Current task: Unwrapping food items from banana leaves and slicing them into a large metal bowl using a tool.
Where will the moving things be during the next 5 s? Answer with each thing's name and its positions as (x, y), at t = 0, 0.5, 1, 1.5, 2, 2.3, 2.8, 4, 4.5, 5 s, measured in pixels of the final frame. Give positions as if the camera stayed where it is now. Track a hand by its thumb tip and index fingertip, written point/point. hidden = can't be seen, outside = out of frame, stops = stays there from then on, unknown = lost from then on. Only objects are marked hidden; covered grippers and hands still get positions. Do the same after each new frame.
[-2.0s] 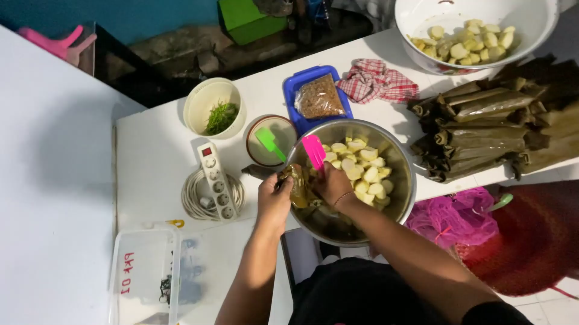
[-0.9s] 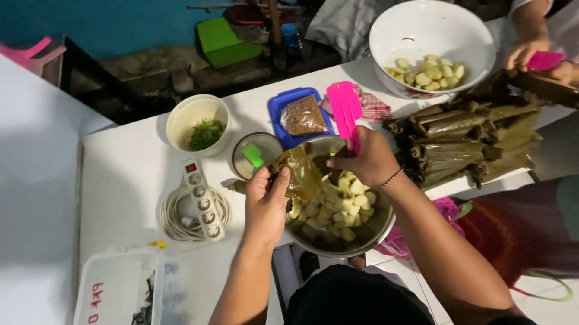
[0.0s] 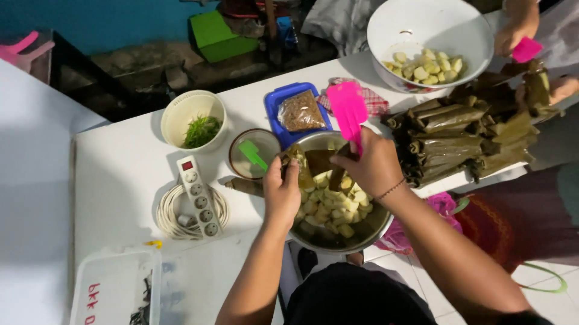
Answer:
pink plastic spatula: (349, 112) (348, 112) (342, 164) (371, 120) (354, 164) (392, 168) outside (451, 144) (443, 137) (419, 171)
crumpled banana leaf wrapper: (309, 167) (319, 174) (261, 185) (282, 179) (331, 178) (365, 178) (505, 203) hidden hidden hidden
rice cake roll (lontong): hidden hidden hidden hidden hidden hidden hidden (449, 142) (435, 146) (385, 182)
left hand: (296, 156)/(281, 152) (312, 176)/(298, 159) (250, 185)/(242, 176) (283, 175)/(272, 170) (339, 171)/(314, 166) (363, 188)/(360, 179) (330, 182)/(327, 173) (328, 165)/(320, 162) (327, 180)/(326, 172) (386, 172)/(379, 165)
right hand: (335, 163)/(355, 153) (338, 166)/(356, 155) (358, 182)/(362, 179) (367, 163)/(378, 156) (339, 203)/(354, 186) (367, 200)/(382, 192) (524, 215)/(548, 209) (467, 147)/(460, 132) (449, 165)/(456, 152) (376, 203)/(406, 187)

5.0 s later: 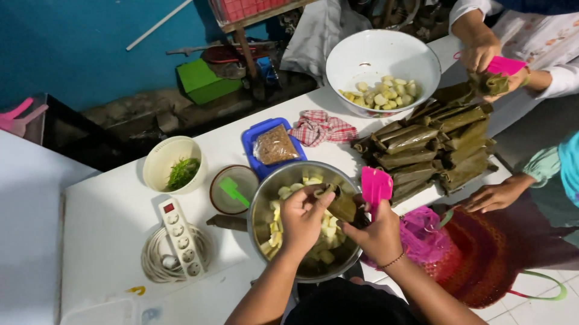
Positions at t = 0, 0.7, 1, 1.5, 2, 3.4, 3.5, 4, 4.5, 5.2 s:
pink plastic spatula: (376, 190) (335, 150) (332, 154) (344, 137) (359, 129) (354, 135) (357, 133) (427, 202) (497, 243) (524, 212)
rice cake roll (lontong): (341, 204) (310, 221) (310, 220) (306, 203) (306, 183) (281, 197) (277, 196) (264, 192) (281, 188) (261, 203)
long banana leaf strip: hidden hidden hidden hidden hidden (308, 185) (306, 188) (331, 220) (373, 231) (461, 226)
left hand: (334, 196)/(328, 189) (309, 196)/(304, 194) (311, 193)/(307, 190) (298, 180)/(297, 174) (298, 184)/(301, 182) (257, 188)/(289, 184) (259, 181)/(288, 182) (258, 177)/(263, 180) (253, 168)/(265, 172) (255, 195)/(261, 187)
right hand: (342, 225)/(367, 207) (308, 210)/(331, 189) (308, 209)/(331, 192) (305, 186)/(336, 176) (317, 150)/(336, 157) (309, 154)/(338, 160) (313, 155)/(342, 160) (375, 236)/(397, 241) (436, 259)/(467, 266) (478, 227)/(499, 233)

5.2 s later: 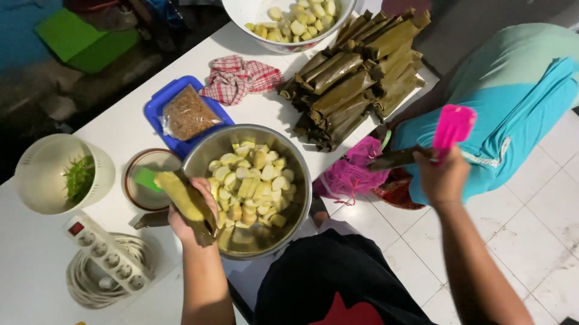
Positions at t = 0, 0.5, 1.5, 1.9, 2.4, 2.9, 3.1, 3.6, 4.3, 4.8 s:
pink plastic spatula: (451, 131) (387, 139) (252, 189) (246, 191) (258, 172) (252, 191) (259, 191) (256, 203) (252, 197) (249, 203)
rice cake roll (lontong): (184, 198) (217, 216) (246, 224) (247, 220) (236, 220) (233, 226) (238, 227) stops
banana leaf piece: (204, 226) (243, 246) (246, 255) (250, 252) (239, 263) (235, 261) (239, 261) (237, 262) (231, 263) (233, 256)
left hand: (173, 190)/(177, 180) (207, 202)/(224, 195) (227, 206)/(236, 192) (224, 205)/(239, 195) (199, 208)/(233, 192) (196, 216)/(226, 208) (197, 220)/(230, 209) (194, 228)/(228, 211) (197, 223)/(224, 209) (196, 224)/(219, 205)
right hand: (413, 155)/(432, 157) (375, 152)/(376, 157) (275, 199)/(275, 187) (269, 203)/(268, 192) (271, 182)/(276, 196) (261, 205)/(272, 202) (269, 202)/(273, 206) (278, 218)/(275, 203) (273, 210)/(272, 197) (270, 215)/(274, 207)

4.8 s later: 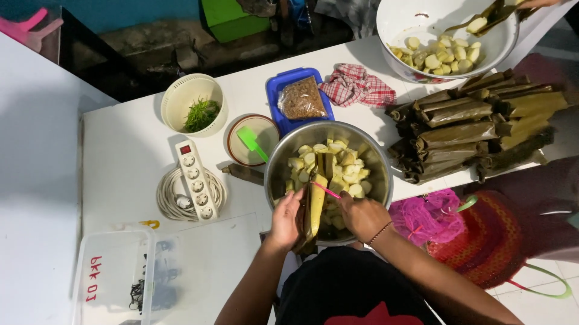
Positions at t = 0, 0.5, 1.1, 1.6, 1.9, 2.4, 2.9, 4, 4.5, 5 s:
pink plastic spatula: (327, 190) (332, 185) (352, 179) (335, 186) (335, 188) (333, 187) (346, 179) (335, 186) (334, 187) (330, 191)
banana leaf piece: (305, 226) (308, 228) (305, 223) (307, 221) (311, 221) (315, 223) (328, 213) (333, 221) (321, 222) (323, 224)
left hand: (291, 183)/(309, 178) (293, 186)/(318, 181) (299, 172)/(315, 169) (300, 174)/(316, 171) (301, 179)/(316, 172) (310, 186)/(320, 179) (302, 183)/(308, 182) (301, 183)/(326, 182) (295, 180)/(320, 181) (301, 185)/(323, 184)
right hand: (343, 209)/(347, 205) (339, 202)/(342, 205) (349, 198)/(357, 204) (346, 207)/(350, 198) (350, 207)/(353, 197) (345, 209)/(347, 201) (347, 195)/(352, 207) (339, 200)/(344, 209) (342, 202)/(348, 202) (339, 206)/(343, 205)

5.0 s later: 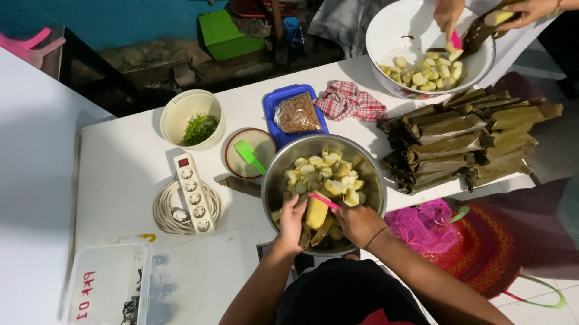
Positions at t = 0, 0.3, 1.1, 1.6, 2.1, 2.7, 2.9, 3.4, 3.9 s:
pink plastic spatula: (326, 200) (327, 198) (328, 198) (328, 191) (334, 189) (323, 197) (323, 195) (326, 193) (323, 198)
banana leaf piece: (319, 232) (319, 233) (316, 226) (319, 224) (317, 222) stops
left hand: (298, 194)/(319, 192) (294, 189)/(321, 189) (291, 187)/(317, 185) (297, 191)/(322, 185) (286, 186)/(316, 182) (292, 186)/(320, 185) (297, 186)/(322, 181) (322, 208)/(321, 187) (320, 214)/(318, 189)
right hand: (335, 214)/(339, 214) (331, 210)/(337, 219) (344, 216)/(348, 211) (337, 210)/(342, 209) (341, 208)/(347, 204) (337, 218)/(342, 209) (337, 216)/(339, 208) (333, 211)/(341, 214) (337, 217)/(341, 206)

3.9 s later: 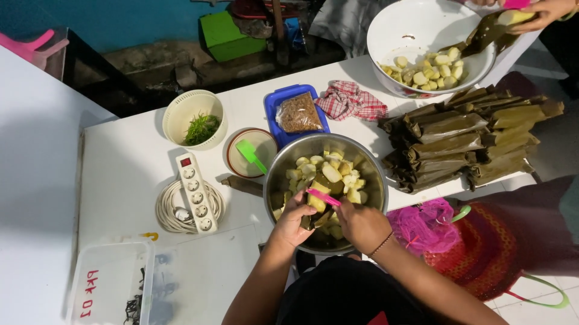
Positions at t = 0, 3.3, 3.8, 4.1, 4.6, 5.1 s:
pink plastic spatula: (325, 197) hidden hidden hidden (528, 266) (463, 222)
banana leaf piece: (318, 218) hidden hidden hidden (493, 240) (445, 221)

